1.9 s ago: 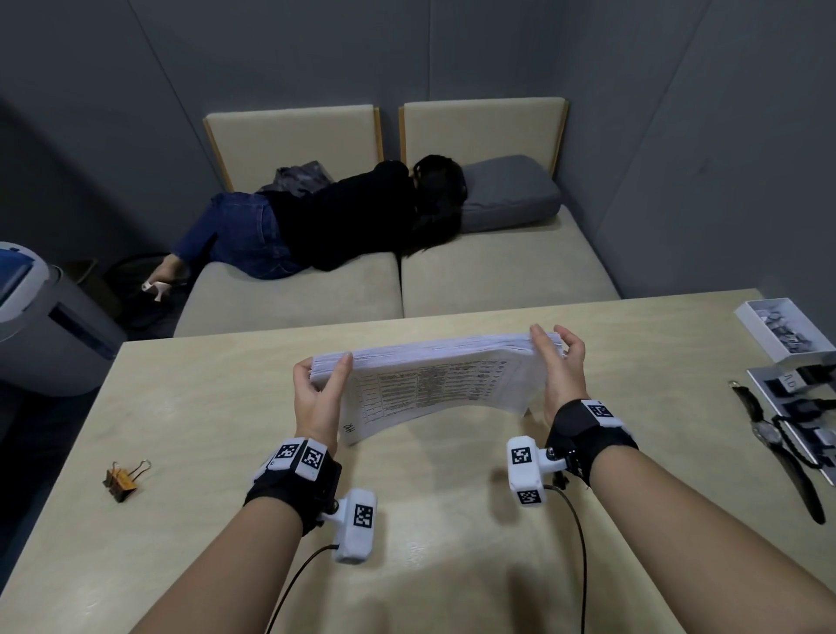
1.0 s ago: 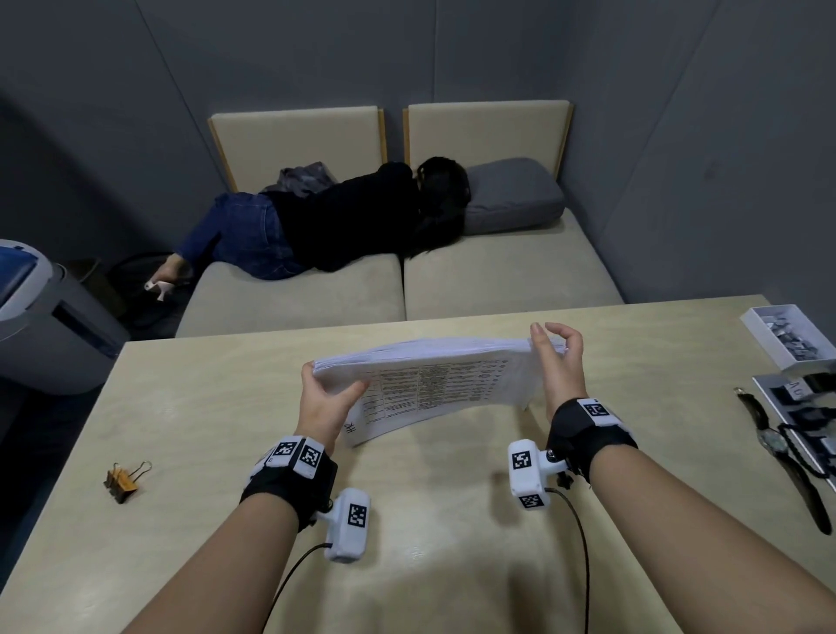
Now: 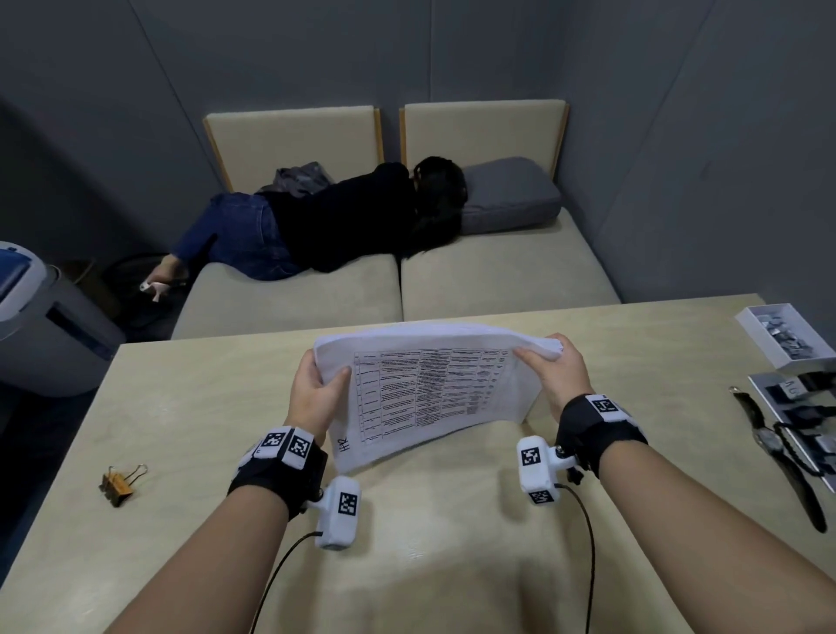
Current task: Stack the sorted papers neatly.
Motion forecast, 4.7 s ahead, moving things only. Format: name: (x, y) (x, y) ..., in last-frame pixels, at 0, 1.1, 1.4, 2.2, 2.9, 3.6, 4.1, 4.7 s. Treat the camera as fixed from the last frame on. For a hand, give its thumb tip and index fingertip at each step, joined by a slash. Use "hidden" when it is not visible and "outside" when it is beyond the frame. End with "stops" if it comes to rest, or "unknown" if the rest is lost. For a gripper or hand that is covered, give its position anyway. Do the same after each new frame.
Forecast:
stack of printed white papers: (431, 388) (440, 397) (442, 393) (426, 371) (423, 378) (407, 390) (401, 456) (397, 460)
left hand: (349, 370)/(340, 352) (368, 354)/(326, 323) (356, 345)/(326, 324) (393, 363)/(353, 345) (360, 323)/(323, 313) (346, 346)/(340, 344) (344, 431)/(341, 418) (190, 436)/(146, 422)
right hand: (515, 347)/(536, 350) (475, 370)/(469, 342) (491, 368)/(490, 350) (460, 375)/(464, 359) (459, 365)/(469, 343) (442, 371)/(447, 353) (424, 425)/(434, 416) (388, 424)/(437, 377)

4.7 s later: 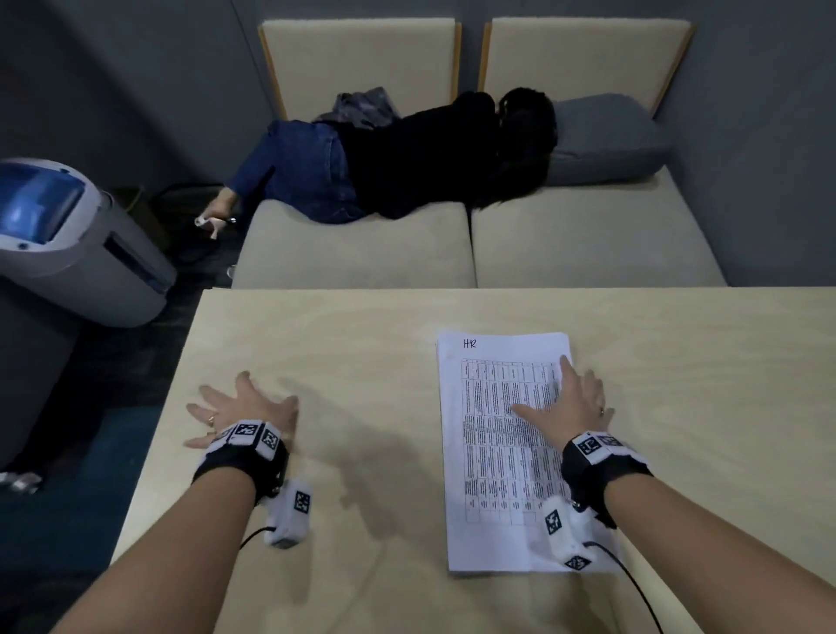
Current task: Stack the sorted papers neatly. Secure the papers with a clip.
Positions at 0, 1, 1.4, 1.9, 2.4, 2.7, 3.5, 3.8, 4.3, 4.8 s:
stack of printed white papers: (513, 444) (513, 444) (513, 444) (513, 444) (513, 446) (524, 440) (636, 377) (639, 381) (622, 362) (614, 353)
orange and black binder clip: hidden (457, 394) (599, 403) (645, 420) (657, 405) (657, 405) hidden hidden hidden hidden
left hand: (294, 401)/(246, 381) (467, 411)/(445, 389) (572, 422)/(557, 401) (473, 405)/(417, 387) (477, 384)/(447, 403) (483, 380)/(475, 373) (591, 350)/(490, 293) (523, 284)/(500, 286) (514, 263)/(508, 284) (539, 256)/(486, 258)
right hand: (511, 407)/(565, 358) (502, 396)/(507, 374) (579, 391)/(594, 386) (637, 416)/(642, 393) (547, 405)/(573, 378) (563, 393)/(581, 373) (668, 324)/(681, 289) (767, 289)/(683, 294) (710, 267)/(689, 293) (694, 257)/(668, 267)

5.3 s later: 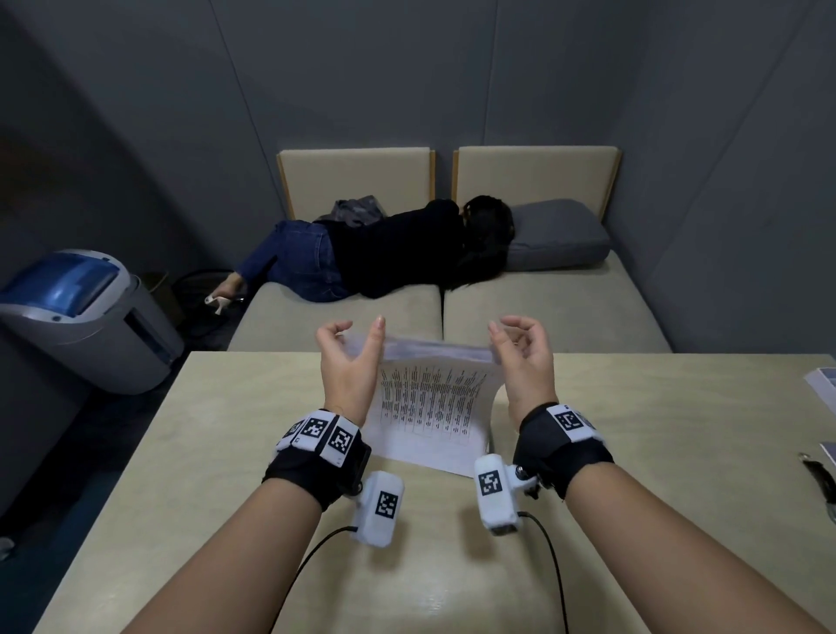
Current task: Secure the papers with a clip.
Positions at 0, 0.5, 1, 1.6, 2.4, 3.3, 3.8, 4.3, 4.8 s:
stack of printed white papers: (430, 399) (439, 406) (463, 409) (452, 378) (443, 378) (437, 374) (437, 372) (445, 391) (444, 389)
left hand: (376, 320)/(352, 325) (389, 307)/(390, 319) (422, 398)/(416, 356) (407, 333)/(405, 320) (407, 368)/(374, 349) (380, 326)/(367, 336) (386, 337)/(374, 321) (398, 330)/(386, 328) (375, 326)/(382, 331)
right hand: (490, 325)/(499, 324) (493, 324)/(499, 340) (530, 306)/(532, 323) (488, 309)/(535, 278) (476, 341)/(504, 319) (500, 301)/(499, 309) (481, 330)/(498, 310) (484, 331)/(502, 318) (489, 326)/(503, 318)

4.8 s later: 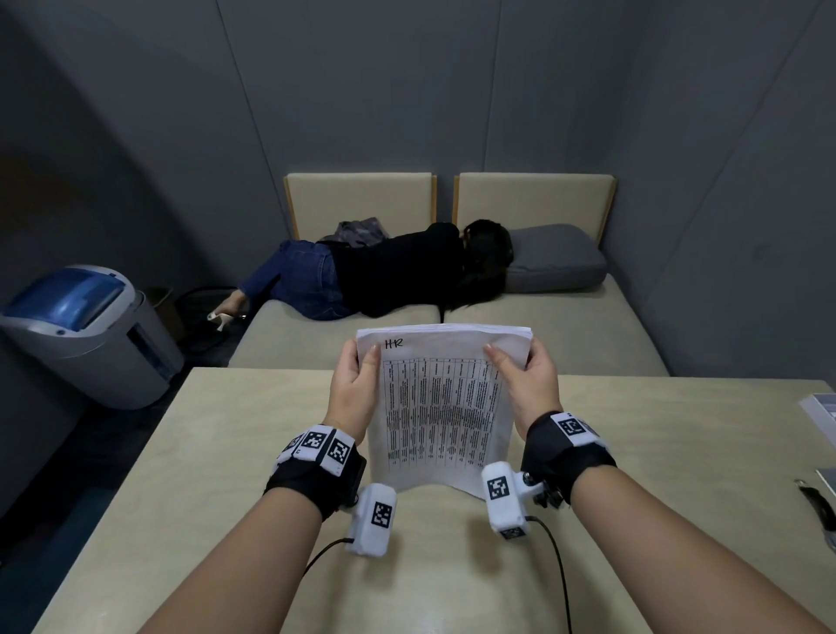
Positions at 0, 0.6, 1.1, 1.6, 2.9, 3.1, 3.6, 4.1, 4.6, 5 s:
stack of printed white papers: (441, 408) (450, 417) (447, 411) (450, 415) (442, 431) (441, 433) (442, 434) (441, 437) (444, 442) (438, 436)
orange and black binder clip: hidden hidden (546, 488) (533, 372) (427, 340) (432, 347) (433, 353) (422, 355) (433, 355) (421, 345)
left hand: (375, 345)/(382, 350) (395, 342)/(402, 348) (398, 344)/(403, 347) (401, 349)/(408, 351) (406, 356)/(415, 355) (405, 357)/(414, 357) (404, 357)/(413, 356) (393, 358)/(401, 361) (403, 357)/(412, 356) (393, 350)/(401, 349)
right hand: (486, 347)/(500, 339) (552, 348)/(538, 360) (539, 479)/(557, 477) (538, 365)/(561, 343) (428, 343)/(440, 322) (430, 348)/(440, 327) (431, 347)/(436, 324) (480, 402)/(470, 356) (422, 350)/(421, 320) (418, 347)/(425, 333)

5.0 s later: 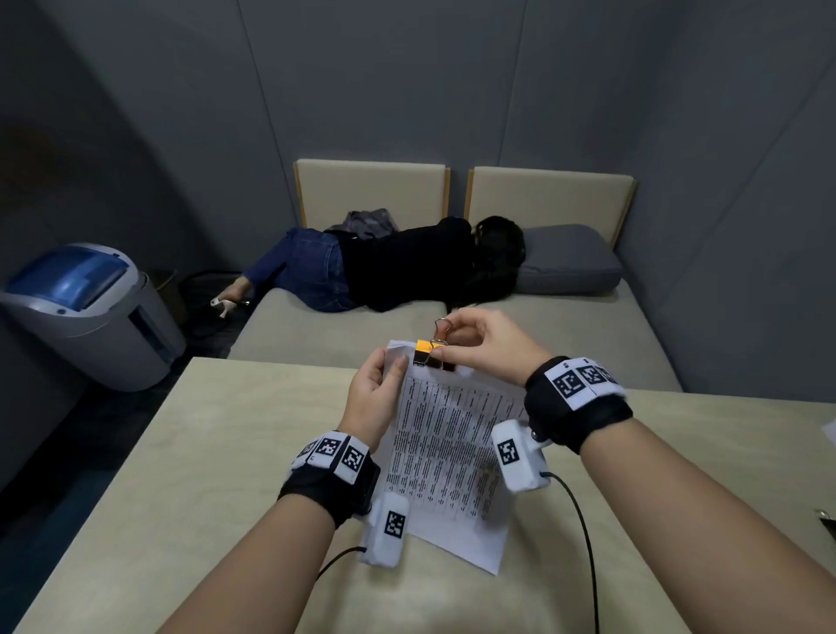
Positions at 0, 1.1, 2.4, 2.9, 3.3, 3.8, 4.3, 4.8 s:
stack of printed white papers: (447, 451) (446, 455) (414, 461) (432, 418) (450, 424) (448, 409) (449, 408) (447, 425)
left hand: (403, 357)/(411, 356) (400, 369)/(410, 369) (357, 362)/(369, 365) (359, 336)/(370, 339) (383, 359)/(393, 362) (383, 353)/(392, 354) (383, 344)/(393, 348) (390, 387)/(376, 366)
right hand: (430, 357)/(438, 341) (450, 400)/(471, 370) (464, 404)/(488, 386) (493, 356)/(513, 356) (505, 378)/(529, 382) (492, 386)/(495, 363) (495, 379)/(499, 363) (487, 406)/(493, 390)

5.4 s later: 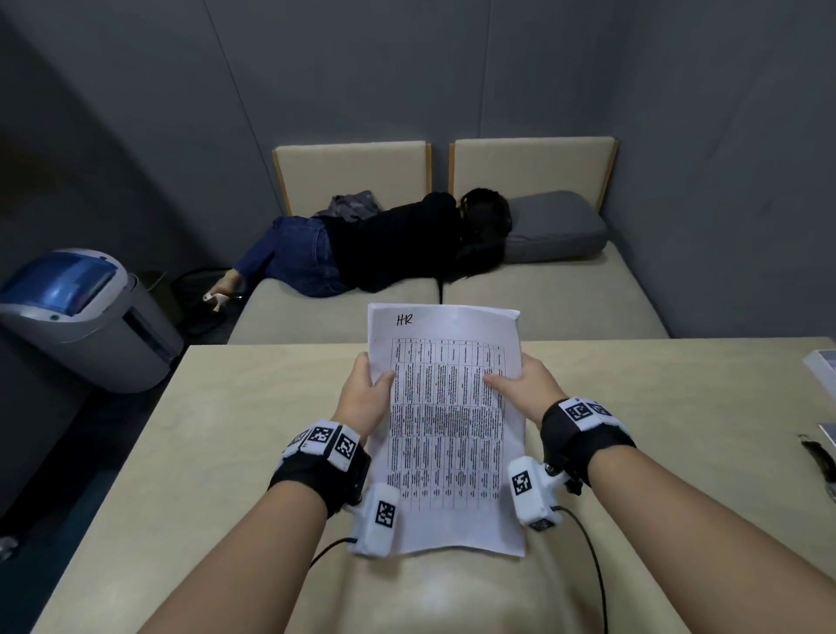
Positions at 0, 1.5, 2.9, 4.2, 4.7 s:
stack of printed white papers: (445, 422) (453, 495) stops
orange and black binder clip: hidden hidden (330, 462) (376, 422) (448, 427)
left hand: (391, 370)/(388, 361) (407, 448)/(387, 430) (406, 466)/(384, 440) (368, 424)/(365, 418) (423, 405)/(420, 399)
right hand: (486, 378)/(487, 362) (480, 445)/(504, 414) (475, 472)/(506, 426) (439, 451)/(465, 391) (435, 446)/(434, 411)

